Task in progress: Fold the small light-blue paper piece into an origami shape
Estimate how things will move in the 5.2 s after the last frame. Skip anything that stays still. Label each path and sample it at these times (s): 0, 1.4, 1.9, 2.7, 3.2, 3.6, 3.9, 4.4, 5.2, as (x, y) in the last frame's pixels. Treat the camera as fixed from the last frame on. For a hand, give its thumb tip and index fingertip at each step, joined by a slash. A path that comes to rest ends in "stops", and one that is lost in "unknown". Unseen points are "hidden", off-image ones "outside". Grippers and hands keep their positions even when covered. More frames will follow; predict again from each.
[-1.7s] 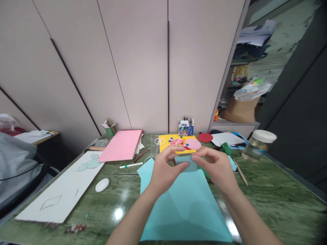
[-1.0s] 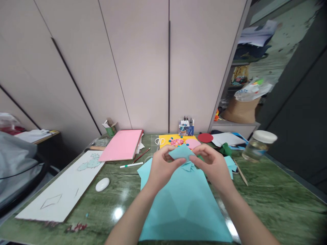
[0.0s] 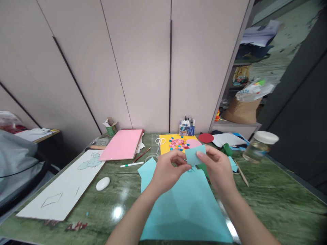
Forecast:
small light-blue folded paper: (196, 155) (195, 150) (190, 149) (184, 151) stops
left hand: (191, 167)/(186, 163) (191, 161)/(185, 150) (191, 161)/(183, 154) (184, 153)/(180, 149) (182, 151)/(179, 147) (183, 152)/(181, 148) (178, 148)/(183, 148) (175, 147)/(182, 149) (181, 149)/(186, 151)
right hand: (197, 153)/(197, 156) (190, 154)/(188, 151) (189, 155)/(188, 157) (189, 154)/(187, 143) (191, 155)/(189, 145) (192, 156)/(193, 156) (194, 157)/(190, 159) (191, 163)/(181, 158) (190, 155)/(193, 159)

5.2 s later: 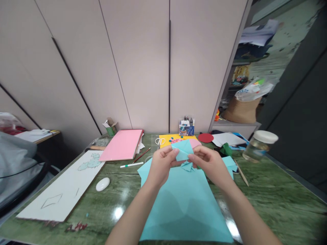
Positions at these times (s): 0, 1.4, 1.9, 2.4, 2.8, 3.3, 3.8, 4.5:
small light-blue folded paper: (182, 150) (191, 161) (193, 162) (193, 162) (192, 161) (192, 163) (193, 163) (190, 161)
left hand: (180, 149)/(184, 151) (188, 161)/(182, 140) (189, 163)/(188, 155) (189, 162)/(188, 155) (187, 161)/(186, 153) (189, 163)/(188, 156) (189, 163)/(188, 155) (187, 162)/(186, 153)
right hand: (189, 155)/(191, 159) (194, 150)/(194, 153) (188, 156)/(190, 159) (188, 156)/(191, 159) (189, 157)/(192, 161) (194, 154)/(199, 162) (202, 148)/(200, 161) (188, 157)/(194, 163)

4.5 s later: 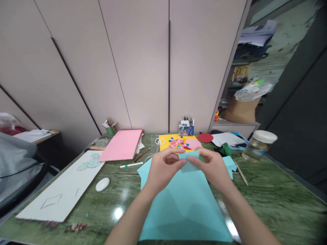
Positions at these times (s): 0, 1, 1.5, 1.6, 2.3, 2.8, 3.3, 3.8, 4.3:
small light-blue folded paper: (190, 161) (190, 156) (189, 154) (189, 153) (187, 151) (188, 152) (188, 157) (186, 157) (184, 154)
left hand: (187, 162)/(185, 153) (181, 155)/(179, 153) (179, 153)/(178, 150) (179, 152)/(177, 149) (177, 151)/(175, 147) (177, 151)/(176, 148) (185, 159)/(184, 149) (184, 160)/(183, 152) (181, 155)/(180, 150)
right hand: (188, 157)/(193, 163) (184, 159)/(186, 164) (183, 160)/(183, 162) (183, 159)/(182, 161) (181, 162)/(178, 160) (181, 165)/(179, 160) (187, 158)/(191, 163) (193, 150)/(191, 151) (197, 156)/(190, 149)

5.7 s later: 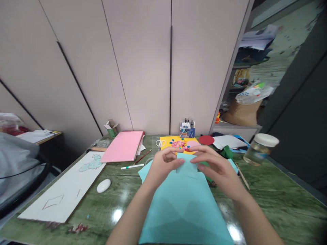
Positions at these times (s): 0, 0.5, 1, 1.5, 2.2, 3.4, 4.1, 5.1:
small light-blue folded paper: (186, 164) (186, 164) (188, 164) (189, 163) (182, 154) (192, 155) (193, 156) (190, 159)
left hand: (185, 160)/(183, 153) (184, 159)/(184, 152) (185, 161)/(185, 151) (186, 163)/(185, 153) (177, 149)/(177, 147) (186, 160)/(185, 149) (187, 160)/(186, 158) (181, 161)/(185, 161)
right hand: (198, 164)/(191, 163) (197, 171)/(190, 167) (185, 165)/(185, 154) (185, 166)/(185, 160) (194, 161)/(190, 150) (195, 156)/(196, 146) (191, 159)/(193, 146) (196, 162)/(192, 157)

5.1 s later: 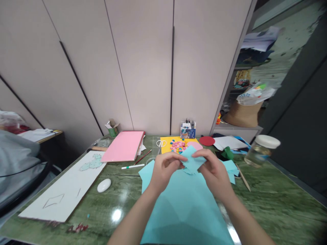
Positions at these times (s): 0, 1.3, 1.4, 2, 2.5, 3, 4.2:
small light-blue folded paper: (192, 159) (195, 166) (195, 166) (195, 167) (194, 165) (197, 167) (195, 162)
left hand: (183, 161)/(187, 161) (189, 164)/(190, 159) (189, 164)/(190, 159) (190, 162)/(190, 162) (187, 160)/(187, 161) (189, 164)/(188, 158) (188, 163)/(187, 157)
right hand: (198, 162)/(194, 158) (191, 163)/(194, 160) (190, 163)/(194, 158) (190, 164)/(193, 157) (196, 158)/(200, 165) (204, 155)/(203, 165) (191, 162)/(189, 162)

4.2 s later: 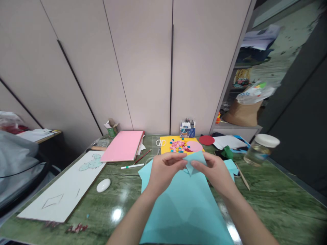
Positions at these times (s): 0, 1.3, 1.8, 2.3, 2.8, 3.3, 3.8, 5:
small light-blue folded paper: (195, 162) (195, 159) (196, 157) (197, 157) (197, 156) (197, 156) (197, 158) (202, 164)
left hand: (188, 163)/(186, 156) (188, 165)/(188, 156) (188, 168)/(188, 153) (190, 170)/(189, 152) (190, 170)/(191, 152) (188, 170)/(190, 151) (191, 171)/(191, 152) (194, 172)/(200, 163)
right hand: (190, 161)/(189, 161) (190, 163)/(188, 163) (190, 162)/(189, 165) (190, 162)/(194, 169) (190, 162)/(191, 166) (190, 162)/(190, 164) (192, 160)/(191, 162) (208, 155)/(209, 163)

